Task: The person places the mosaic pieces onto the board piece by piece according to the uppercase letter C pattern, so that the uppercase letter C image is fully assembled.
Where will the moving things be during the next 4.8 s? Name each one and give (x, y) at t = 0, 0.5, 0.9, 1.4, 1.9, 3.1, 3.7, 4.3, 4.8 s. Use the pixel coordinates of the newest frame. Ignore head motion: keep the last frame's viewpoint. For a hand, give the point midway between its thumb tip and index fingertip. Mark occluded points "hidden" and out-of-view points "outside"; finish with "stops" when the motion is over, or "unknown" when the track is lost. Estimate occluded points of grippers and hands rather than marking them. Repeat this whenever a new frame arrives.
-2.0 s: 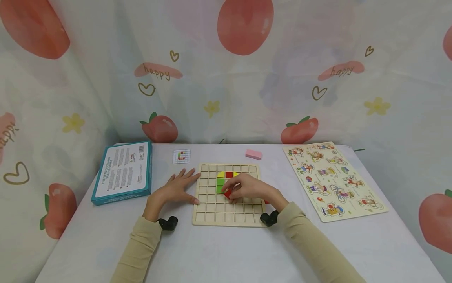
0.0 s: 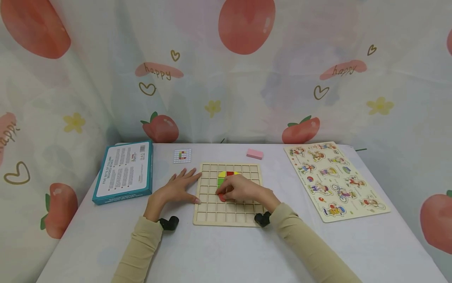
right hand: (227, 196) (228, 197) (229, 196) (242, 190) (263, 187) (277, 192) (275, 192) (274, 188) (269, 190)

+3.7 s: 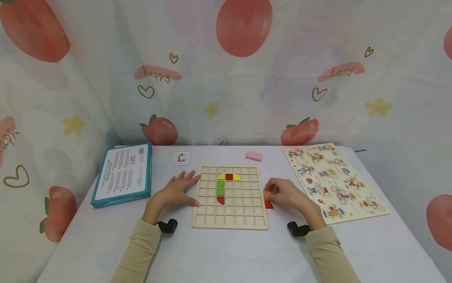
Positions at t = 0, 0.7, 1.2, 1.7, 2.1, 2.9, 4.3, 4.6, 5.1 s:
orange square mosaic piece: (267, 195) (267, 194) (260, 193) (247, 196) (235, 197) (229, 200) stops
right hand: (274, 193) (273, 190) (268, 192) (255, 195) (244, 197) (238, 200) (263, 198) (270, 199) (273, 204)

